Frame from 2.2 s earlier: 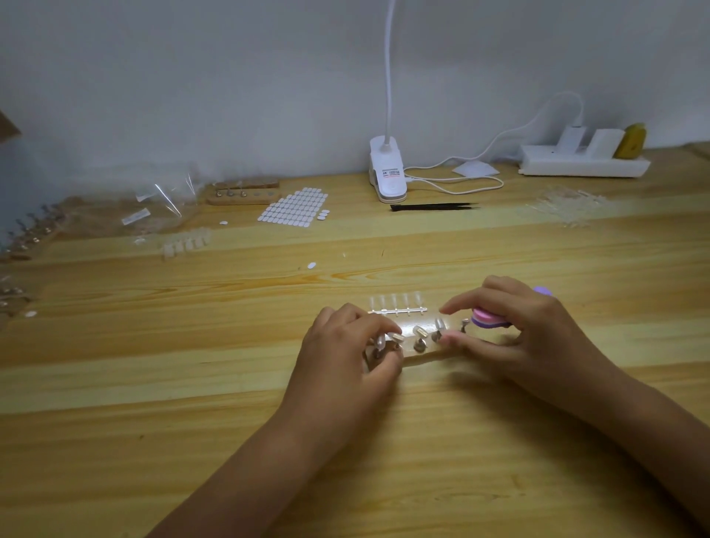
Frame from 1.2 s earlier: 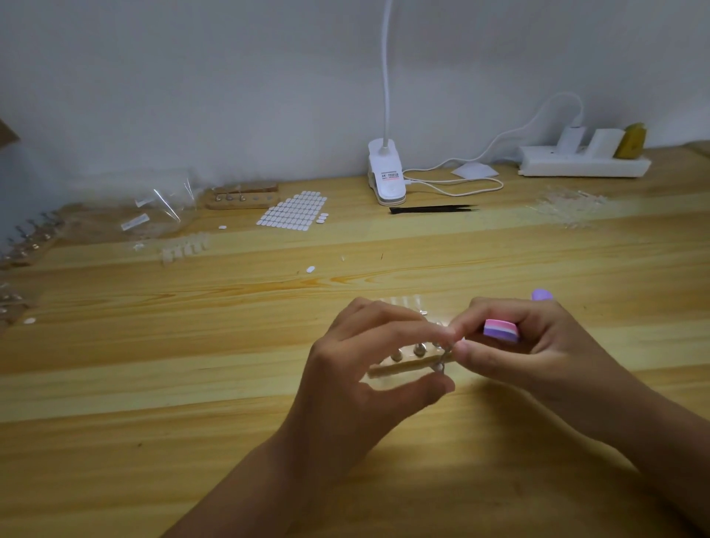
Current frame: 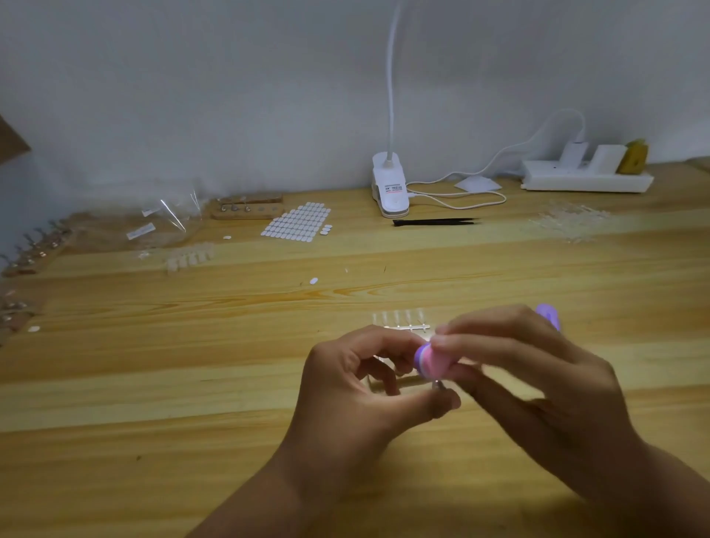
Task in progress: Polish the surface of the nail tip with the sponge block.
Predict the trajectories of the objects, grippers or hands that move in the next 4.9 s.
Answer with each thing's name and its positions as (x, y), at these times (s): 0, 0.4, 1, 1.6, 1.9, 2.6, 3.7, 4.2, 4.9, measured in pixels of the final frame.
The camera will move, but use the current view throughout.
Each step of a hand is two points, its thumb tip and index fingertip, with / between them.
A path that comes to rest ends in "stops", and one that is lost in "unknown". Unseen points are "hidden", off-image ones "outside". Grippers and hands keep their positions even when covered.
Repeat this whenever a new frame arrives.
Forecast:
pink and purple sponge buffer block: (435, 361) (430, 367) (441, 363) (454, 356) (454, 361) (456, 354) (447, 363) (458, 339) (455, 347)
small metal stand with clear nail tip: (437, 382) (436, 388) (436, 374) (435, 359) (434, 353) (436, 351) hidden (432, 350) hidden
left hand: (465, 406)/(447, 354) (460, 404)/(448, 358) (462, 404)/(449, 353) (459, 383)/(455, 346) (441, 362)/(456, 348) (432, 351)/(453, 344) (427, 358)/(441, 389) (422, 357)/(432, 389) (434, 362)/(443, 395)
right hand: (456, 360)/(441, 333) (454, 360)/(434, 336) (457, 364)/(445, 333) (465, 355)/(464, 324) (465, 361)/(465, 335) (461, 352)/(463, 332) (460, 360)/(446, 335) (473, 343)/(456, 323) (473, 352)/(456, 326)

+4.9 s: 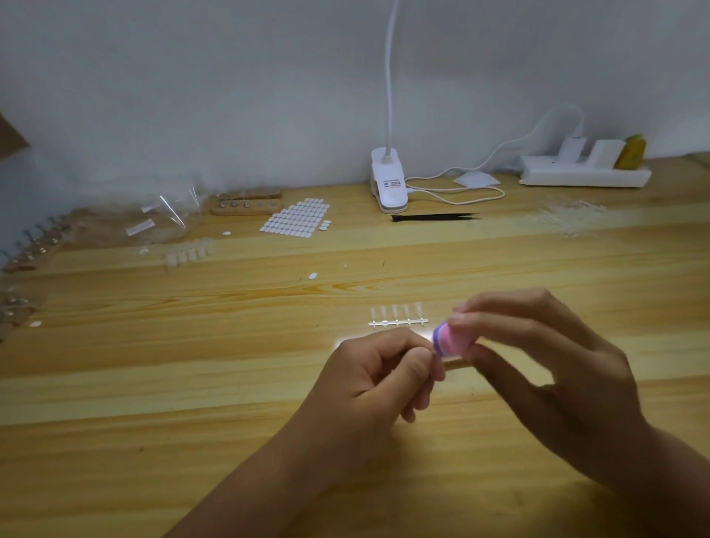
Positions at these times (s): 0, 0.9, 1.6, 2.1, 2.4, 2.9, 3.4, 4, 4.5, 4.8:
pink and purple sponge buffer block: (451, 338) (438, 347) (436, 339) (437, 356) (435, 362) (459, 325) (448, 339) (484, 323) stops
small metal stand with clear nail tip: hidden hidden hidden hidden hidden (426, 348) (425, 349) (431, 340) (470, 319) (465, 338)
wooden nail display rack: (454, 363) (454, 363) (454, 363) (454, 363) (454, 363) (454, 363) (454, 363) (454, 363) (454, 363) (423, 356)
left hand: (431, 354)/(440, 386) (428, 352)/(438, 348) (424, 356)/(433, 337) (430, 350)/(437, 340) (423, 349)/(437, 347) (420, 349)/(444, 358) (414, 347)/(433, 379) (423, 341)/(437, 354) (417, 353)/(402, 303) (398, 349)/(394, 333)
right hand: (470, 343)/(453, 318) (462, 344)/(440, 318) (460, 341)/(440, 317) (455, 352)/(437, 340) (448, 357)/(440, 342) (466, 334)/(458, 320) (464, 342)/(450, 326) (478, 320)/(479, 290) (461, 326)/(466, 309) (463, 350)/(456, 332)

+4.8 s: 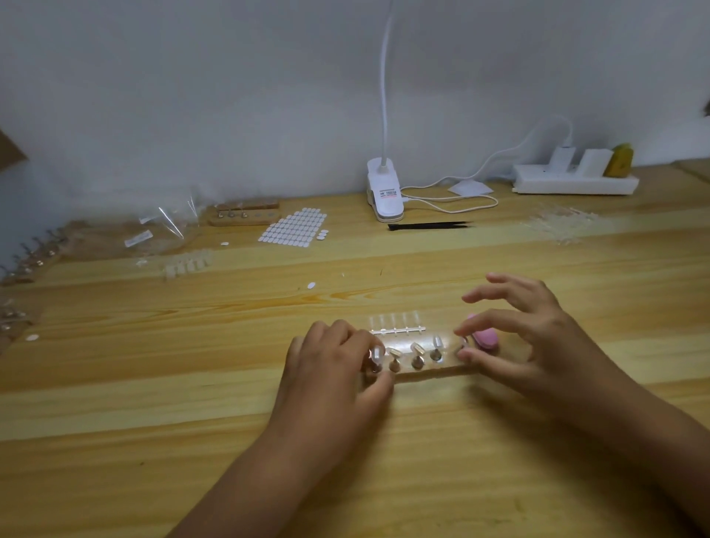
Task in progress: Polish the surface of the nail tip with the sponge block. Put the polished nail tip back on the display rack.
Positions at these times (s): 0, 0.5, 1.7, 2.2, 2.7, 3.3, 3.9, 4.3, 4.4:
small metal stand with clear nail tip: (463, 345) (620, 233) hidden hidden hidden hidden hidden hidden hidden
wooden nail display rack: (422, 364) (574, 219) outside hidden hidden hidden hidden hidden hidden
wooden nail display rack with metal pegs: hidden hidden hidden hidden outside outside (122, 234) (399, 313) (424, 335)
left hand: (397, 357)/(392, 341) (459, 294)/(441, 258) outside (492, 221)/(510, 219) (127, 349)/(129, 329) (53, 361)/(52, 350) (130, 313)/(115, 294) (391, 362)/(387, 322) (399, 378)/(398, 349)
right hand: (461, 357)/(453, 339) (597, 254)/(615, 241) outside (584, 217)/(584, 225) (190, 304)/(195, 308) (42, 315)/(39, 311) (199, 247)/(207, 241) (459, 343)/(447, 325) (463, 364)/(452, 346)

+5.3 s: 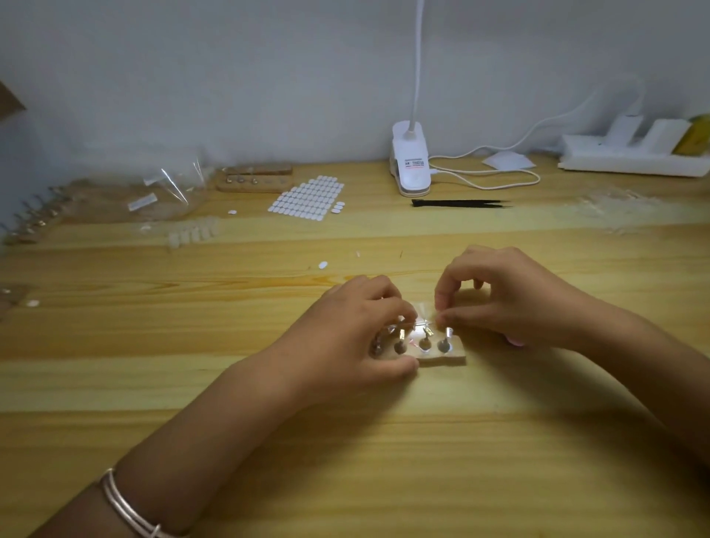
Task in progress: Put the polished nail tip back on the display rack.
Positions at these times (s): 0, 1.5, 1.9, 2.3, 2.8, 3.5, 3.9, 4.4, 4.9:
wooden nail display rack with metal pegs: (418, 349) (421, 333) (422, 333) (419, 334) (421, 334) (417, 342) (416, 344) (408, 334) (410, 338)
left hand: (422, 358)/(421, 318) (462, 334)/(452, 335) (460, 330)/(451, 334) (460, 334)/(450, 332) (468, 334)/(452, 332) (443, 344)/(425, 325) (441, 341)/(423, 330) (440, 345)/(429, 328) (439, 342)/(435, 341)
right hand: (436, 323)/(441, 312) (442, 339)/(454, 339) (445, 339)/(437, 322) (440, 345)/(438, 340) (438, 343)/(437, 342) (424, 316)/(422, 311) (431, 317)/(436, 319) (432, 325)/(432, 327) (428, 324)/(425, 332)

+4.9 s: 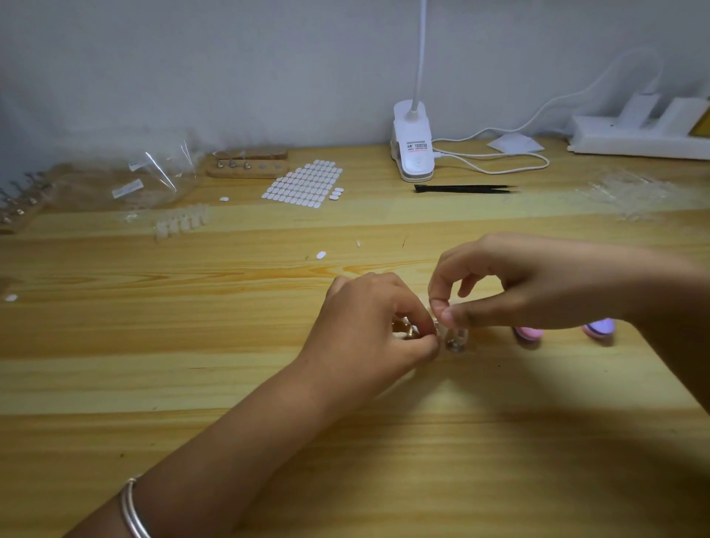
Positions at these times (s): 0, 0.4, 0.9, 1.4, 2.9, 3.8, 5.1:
left hand: (447, 337)/(443, 337) (454, 337)/(444, 336) (452, 339)/(442, 339) (448, 346)/(423, 318) (411, 343)/(413, 332) (422, 339)/(423, 327) (419, 339)/(408, 311)
right hand: (437, 319)/(433, 327) (423, 324)/(428, 328) (426, 326)/(447, 333) (430, 303)/(421, 301) (409, 326)/(409, 335) (402, 316)/(411, 322) (413, 294)/(395, 287)

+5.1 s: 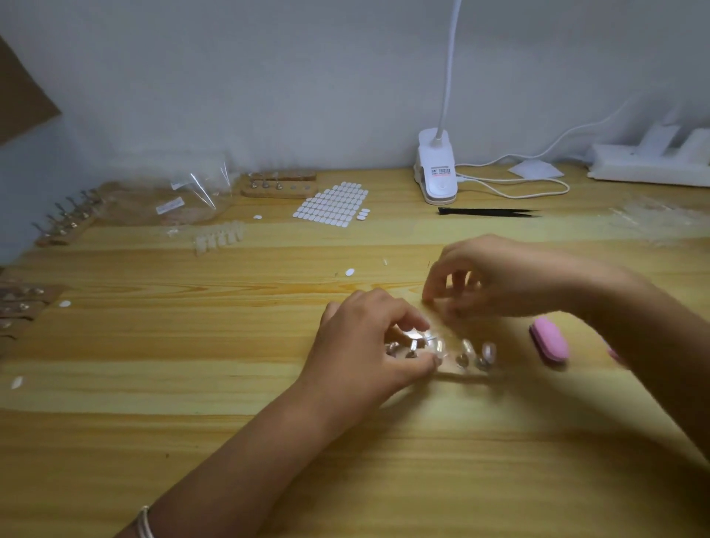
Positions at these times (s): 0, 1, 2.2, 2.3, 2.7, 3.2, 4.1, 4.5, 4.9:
clear nail tip: hidden (458, 323) (411, 349) stops
left hand: (447, 354)/(436, 327) (442, 354)/(422, 349) (414, 361)/(415, 348) (415, 361)/(415, 347) (413, 362)/(415, 348) (421, 358)/(424, 344) (418, 353)/(423, 337) (413, 363)/(423, 334) (392, 375)/(403, 341)
right hand: (440, 311)/(422, 304) (449, 325)/(457, 320) (404, 336)/(413, 350) (404, 336)/(413, 349) (406, 339)/(417, 342) (425, 338)/(411, 326) (414, 330)/(412, 330) (427, 282)/(427, 288) (405, 302)/(413, 315)

